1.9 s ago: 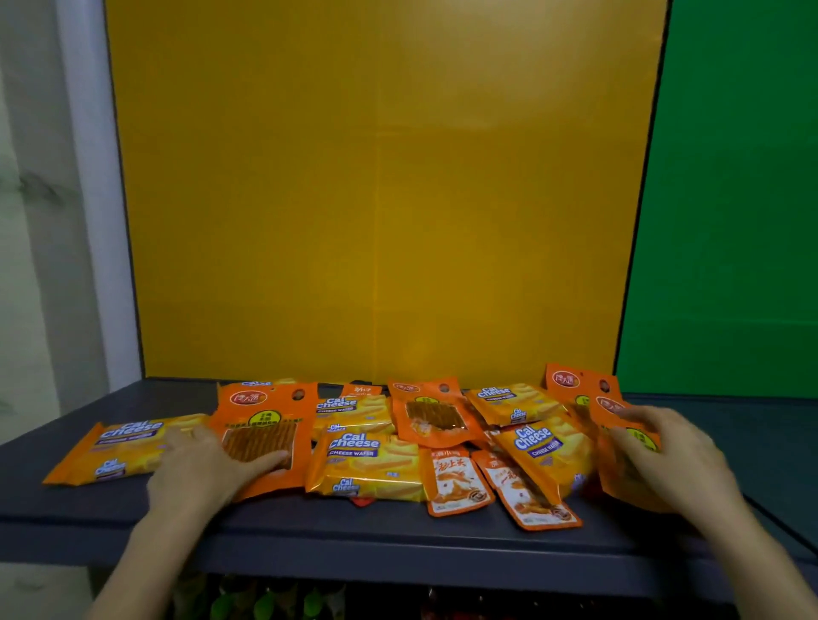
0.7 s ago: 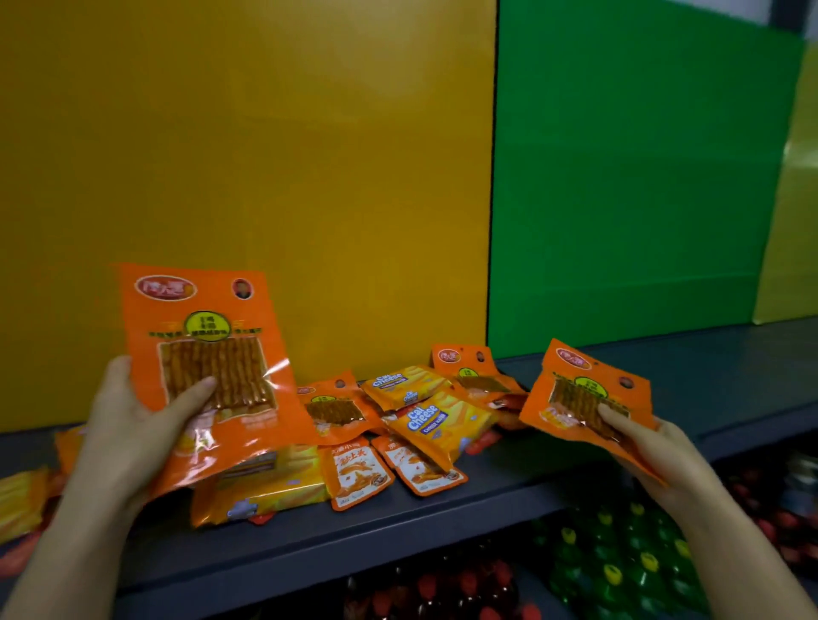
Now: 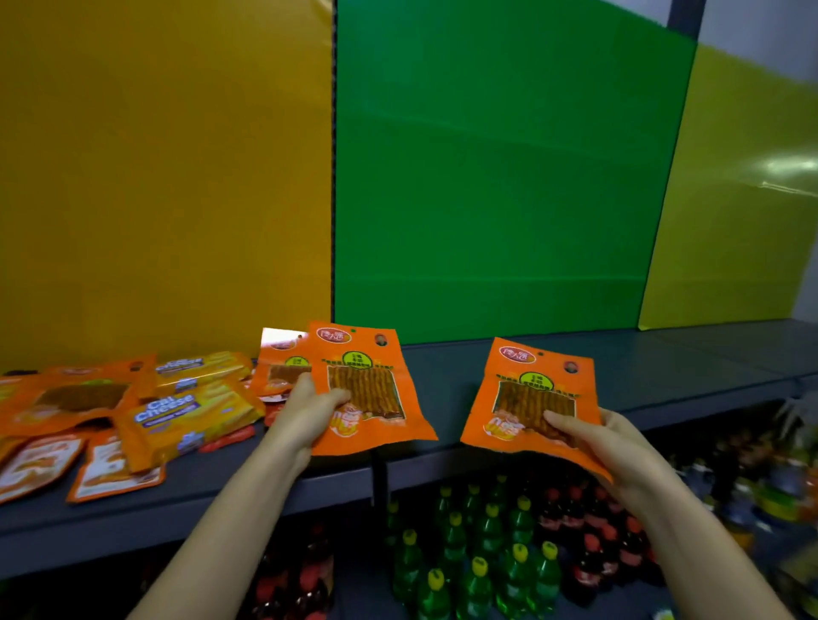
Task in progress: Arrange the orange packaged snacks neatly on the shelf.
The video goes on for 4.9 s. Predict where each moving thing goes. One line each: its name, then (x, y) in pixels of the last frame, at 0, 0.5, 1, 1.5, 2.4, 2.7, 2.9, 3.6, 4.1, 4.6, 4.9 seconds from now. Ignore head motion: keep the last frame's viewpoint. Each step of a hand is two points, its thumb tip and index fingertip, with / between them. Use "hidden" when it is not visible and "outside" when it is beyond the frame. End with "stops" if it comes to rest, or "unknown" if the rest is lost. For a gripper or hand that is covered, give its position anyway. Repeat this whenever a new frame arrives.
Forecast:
orange snack stick packet: (364, 390) (410, 370) (399, 368) (397, 353) stops
orange snack stick packet: (533, 404) (518, 368) (483, 368) (446, 395) (434, 402) stops
orange snack stick packet: (79, 396) (79, 396) (79, 396) (79, 396) (79, 396) (79, 396) (91, 395) (92, 398) (66, 356) (146, 285) (329, 310)
orange snack stick packet: (284, 364) (284, 364) (284, 364) (284, 364) (284, 364) (284, 364) (294, 367) (306, 373) (314, 365) (371, 301) (508, 319)
left hand: (351, 386)/(341, 372) (403, 369)/(402, 362) (398, 368)/(374, 359) (373, 371)/(370, 368) (222, 398)/(215, 396) (94, 389)/(80, 388) (71, 380)/(11, 383) (90, 404)/(2, 367) (52, 361)/(49, 340) (140, 284)/(130, 268) (326, 309)/(322, 298)
right hand: (541, 418)/(539, 408) (522, 371)/(522, 366) (487, 370)/(486, 362) (453, 390)/(462, 363) (390, 354)/(393, 349) (312, 361)/(324, 358) (296, 359)/(321, 358) (283, 383)/(339, 353) (303, 363)/(333, 356) (372, 298)/(371, 297) (519, 317)/(519, 317)

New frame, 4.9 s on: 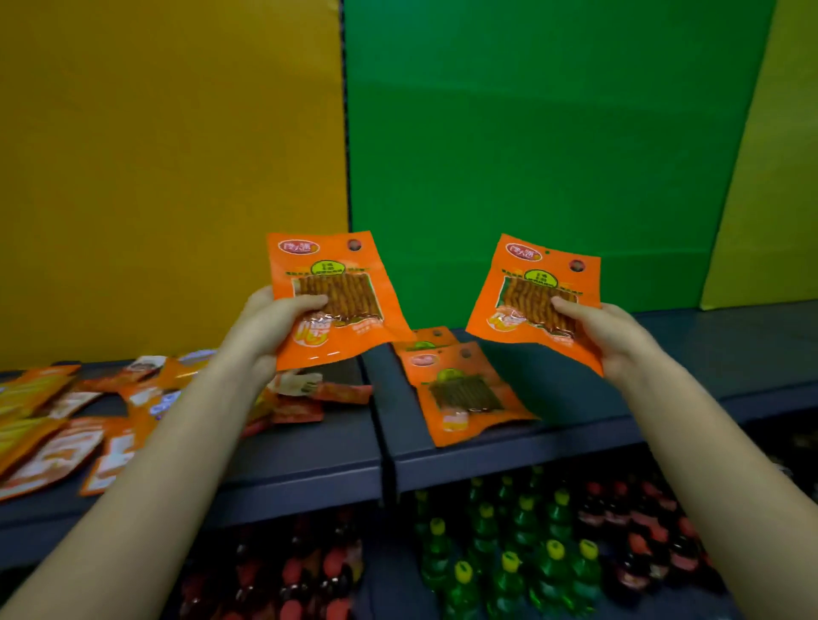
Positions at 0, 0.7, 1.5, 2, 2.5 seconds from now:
orange snack stick packet: (335, 298) (571, 353) (545, 340) (548, 342) (577, 319)
orange snack stick packet: (537, 303) (705, 350) (617, 340) (611, 357) (570, 377)
left hand: (329, 297)/(324, 286) (566, 354)/(556, 352) (537, 341)/(513, 340) (529, 328)/(510, 335) (525, 328)/(512, 329)
right hand: (548, 301)/(548, 301) (732, 359)/(729, 356) (640, 334)/(627, 332) (633, 350)/(620, 339) (595, 366)/(594, 347)

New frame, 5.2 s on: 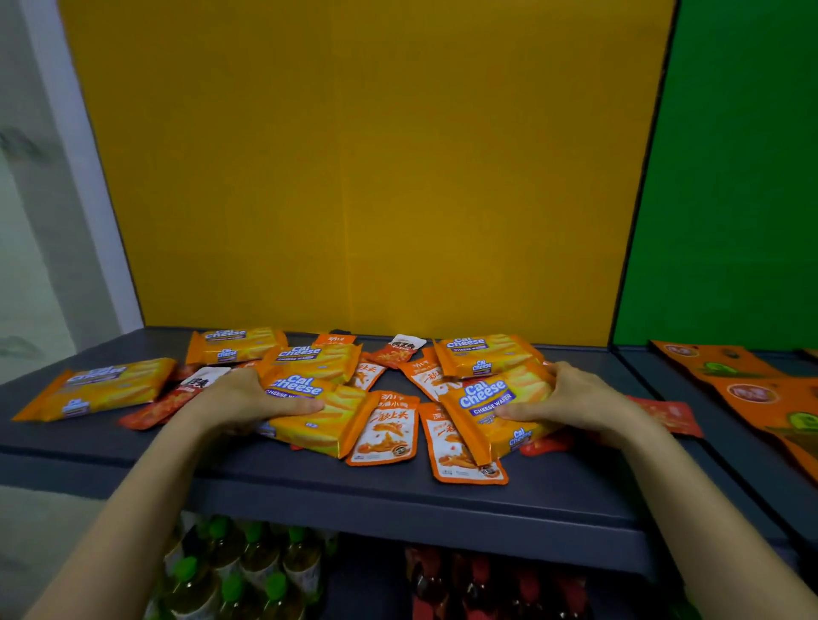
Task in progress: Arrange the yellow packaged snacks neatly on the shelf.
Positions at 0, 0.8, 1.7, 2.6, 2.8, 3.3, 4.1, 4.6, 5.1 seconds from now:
yellow Cal Cheese wafer pack: (311, 412) (396, 351) outside outside outside outside outside stops
yellow Cal Cheese wafer pack: (501, 409) (633, 400) hidden outside outside outside outside outside outside
left hand: (329, 402)/(295, 394) (377, 340)/(373, 343) outside outside outside outside outside outside outside
right hand: (494, 408)/(536, 371) (645, 393)/(691, 389) unknown

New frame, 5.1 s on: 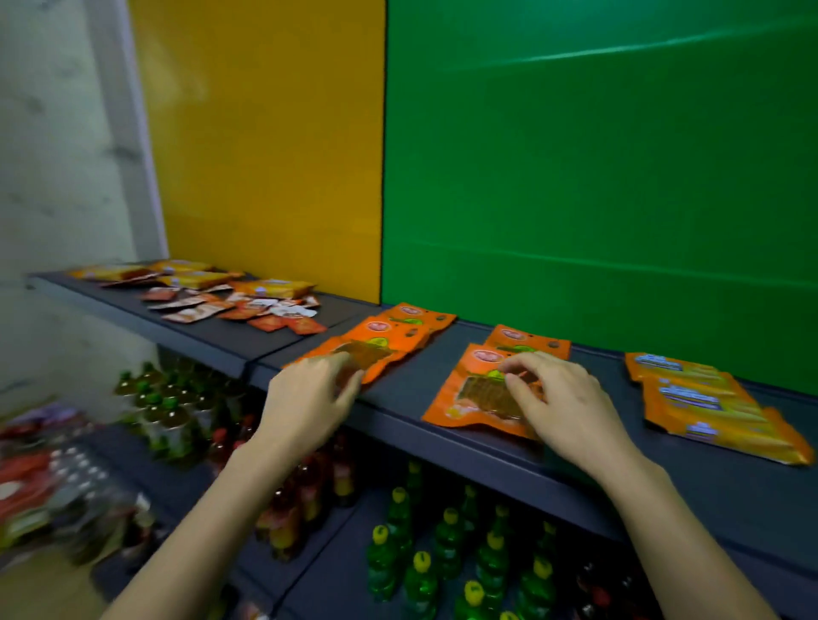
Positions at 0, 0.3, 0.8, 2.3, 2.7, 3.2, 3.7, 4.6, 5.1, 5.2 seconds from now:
yellow Cal Cheese wafer pack: (198, 279) (198, 279) (198, 279) (197, 279) (196, 280) (190, 274) (196, 242) (295, 334) (480, 423) (549, 458)
yellow Cal Cheese wafer pack: (275, 289) (275, 289) (275, 289) (274, 288) (277, 289) (261, 275) (252, 264) (275, 394) (530, 611) outside
left hand: (365, 365)/(357, 369) (146, 407)/(145, 413) outside (193, 273)/(179, 278) (190, 275)/(186, 273) (179, 268)/(187, 264) (184, 233)/(179, 234) (267, 322)/(278, 315) (435, 408)/(461, 393) (503, 439)/(523, 426)
right hand: (505, 371)/(494, 364) (304, 375)/(304, 367) (154, 345)/(166, 336) (260, 276)/(302, 280) (260, 280)/(308, 280) (262, 272)/(270, 269) (258, 260)/(268, 262) (308, 412)/(296, 415) outside outside

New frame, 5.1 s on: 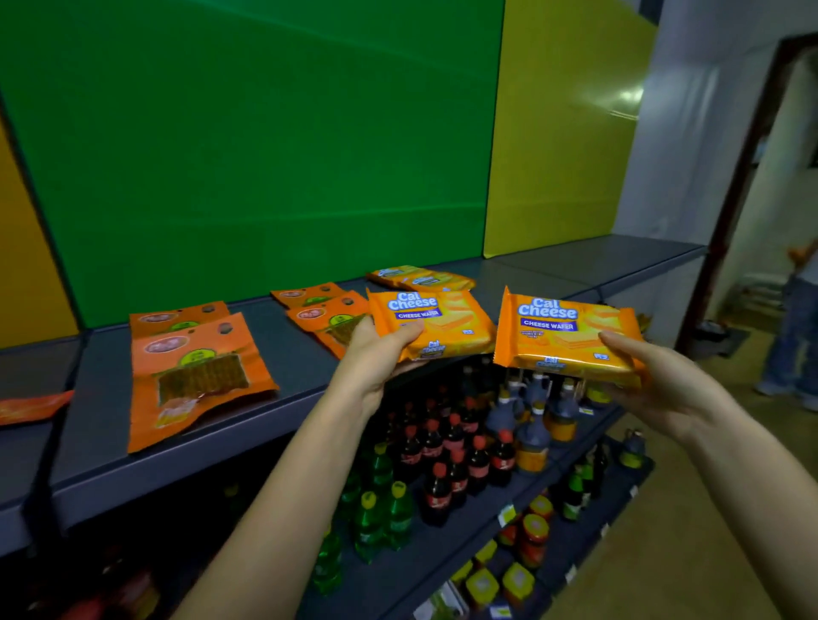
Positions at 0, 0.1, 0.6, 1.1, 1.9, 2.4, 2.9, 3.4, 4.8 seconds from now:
yellow Cal Cheese wafer pack: (431, 325) (462, 321) (482, 298) (484, 299) (478, 303) stops
yellow Cal Cheese wafer pack: (569, 336) (593, 324) (557, 264) (520, 257) (467, 262) stops
left hand: (423, 325)/(416, 311) (457, 319)/(445, 313) (485, 291)/(456, 289) (485, 295)/(465, 295) (449, 263)/(428, 255) (436, 269)/(414, 264) (383, 311)/(358, 317) outside unknown
right hand: (593, 332)/(593, 337) (615, 319)/(615, 324) (572, 261)/(573, 262) (528, 253)/(531, 255) (472, 258)/(475, 261) (476, 244)/(471, 237) (438, 273)/(424, 269) (245, 431)/(208, 420) unknown

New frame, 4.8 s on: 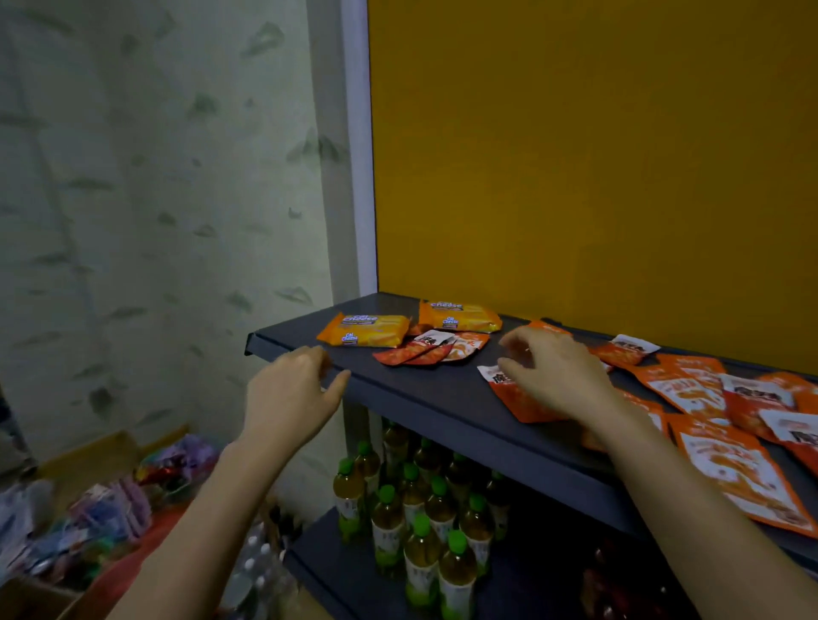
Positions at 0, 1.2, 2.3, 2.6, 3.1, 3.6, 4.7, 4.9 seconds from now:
yellow Cal Cheese wafer pack: (364, 330) (353, 307) (455, 333) (637, 433) hidden hidden hidden hidden
yellow Cal Cheese wafer pack: (459, 316) (458, 315) (635, 361) outside hidden hidden hidden hidden
left hand: (349, 357)/(330, 359) (351, 307)/(340, 295) (436, 319)/(449, 309) (606, 405)/(623, 387) unknown
right hand: (496, 352)/(496, 338) (448, 307)/(497, 306) (708, 365)/(698, 380) outside unknown

